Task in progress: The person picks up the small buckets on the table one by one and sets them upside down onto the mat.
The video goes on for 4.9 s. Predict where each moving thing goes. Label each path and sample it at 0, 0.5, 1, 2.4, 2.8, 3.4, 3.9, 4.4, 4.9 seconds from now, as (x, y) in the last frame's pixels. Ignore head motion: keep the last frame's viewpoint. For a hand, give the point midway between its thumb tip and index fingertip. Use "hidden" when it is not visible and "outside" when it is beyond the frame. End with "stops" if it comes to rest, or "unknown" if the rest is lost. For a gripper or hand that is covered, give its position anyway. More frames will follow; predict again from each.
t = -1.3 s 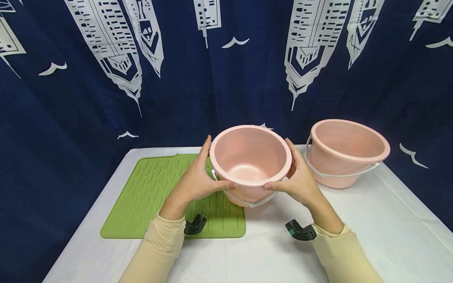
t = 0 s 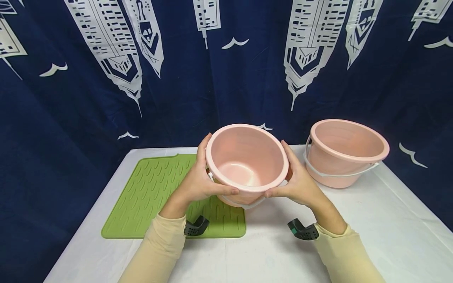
pink plastic bucket: (246, 166) (243, 164) (245, 164) (253, 157) (252, 155) (245, 155) (237, 157) (249, 176) (252, 179)
left hand: (228, 160) (225, 159) (225, 157) (223, 167) (227, 167) (221, 162) (213, 156) (227, 164) (234, 168)
right hand: (278, 165) (276, 167) (278, 166) (294, 153) (295, 153) (296, 154) (295, 154) (292, 158) (280, 168)

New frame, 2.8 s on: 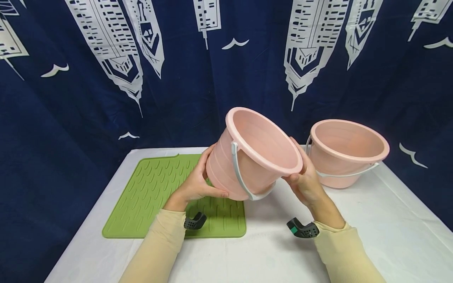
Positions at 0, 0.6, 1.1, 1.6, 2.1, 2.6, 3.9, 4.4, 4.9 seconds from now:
pink plastic bucket: (252, 155) (245, 155) (237, 157) (249, 176) (252, 179) (253, 182) (253, 182) (255, 172) (251, 172)
left hand: (227, 167) (222, 162) (214, 156) (227, 164) (234, 168) (237, 168) (240, 167) (231, 157) (224, 160)
right hand: (295, 153) (296, 154) (295, 154) (292, 158) (280, 168) (269, 176) (265, 181) (277, 171) (277, 172)

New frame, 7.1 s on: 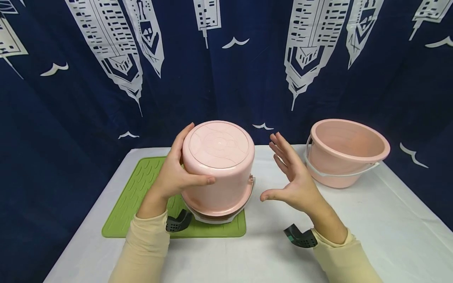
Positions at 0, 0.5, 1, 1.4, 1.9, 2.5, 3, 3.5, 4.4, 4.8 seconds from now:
pink plastic bucket: (219, 168) (177, 158) (161, 168) (157, 167) stops
left hand: (208, 151) (167, 143) (156, 151) (147, 152) (139, 156) (140, 142) (154, 134) (167, 138) unknown

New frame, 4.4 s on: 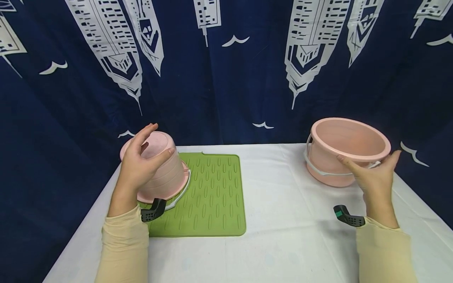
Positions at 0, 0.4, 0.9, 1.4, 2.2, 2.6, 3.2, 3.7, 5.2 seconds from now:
pink plastic bucket: (348, 152) (348, 152) (348, 152) (348, 151) (329, 145) (304, 143) (274, 151) (253, 162) (247, 158)
right hand: (375, 153) (371, 154) (370, 152) (370, 150) (357, 142) (337, 140) (307, 147) (289, 156) (293, 156)

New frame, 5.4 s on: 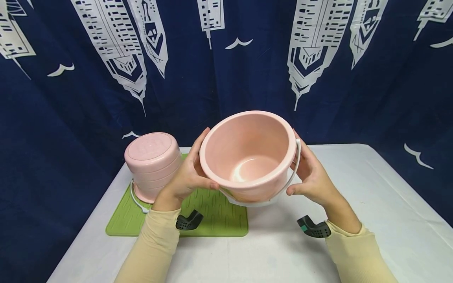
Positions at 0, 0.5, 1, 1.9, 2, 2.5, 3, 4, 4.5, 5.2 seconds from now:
pink plastic bucket: (248, 158) (252, 162) (255, 163) (268, 153) (268, 153) (269, 151) (267, 151) (244, 153) (250, 165) (257, 179)
left hand: (217, 154) (221, 156) (225, 156) (237, 169) (239, 170) (239, 168) (236, 167) (215, 155) (225, 157) (239, 167)
right hand: (295, 158) (297, 158) (292, 159) (314, 146) (314, 146) (316, 146) (315, 148) (308, 154) (303, 158) (288, 167)

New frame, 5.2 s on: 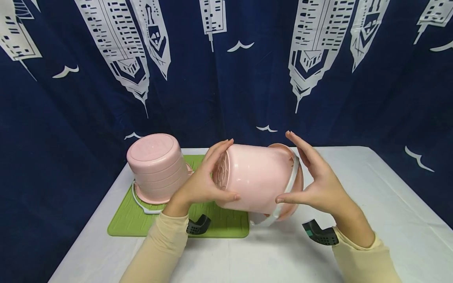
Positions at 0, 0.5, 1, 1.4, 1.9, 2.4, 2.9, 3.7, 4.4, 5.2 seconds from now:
pink plastic bucket: (258, 180) (259, 186) (259, 188) (260, 188) (259, 186) (258, 171) (251, 171) (244, 172) (244, 173) (229, 176)
left hand: (241, 168) (247, 174) (250, 176) (252, 177) (248, 172) (234, 160) (232, 158) (232, 161) (232, 164) (219, 161)
right hand: (289, 169) (274, 178) (267, 184) (268, 187) (270, 183) (282, 171) (274, 172) (273, 167) (269, 167) (267, 169)

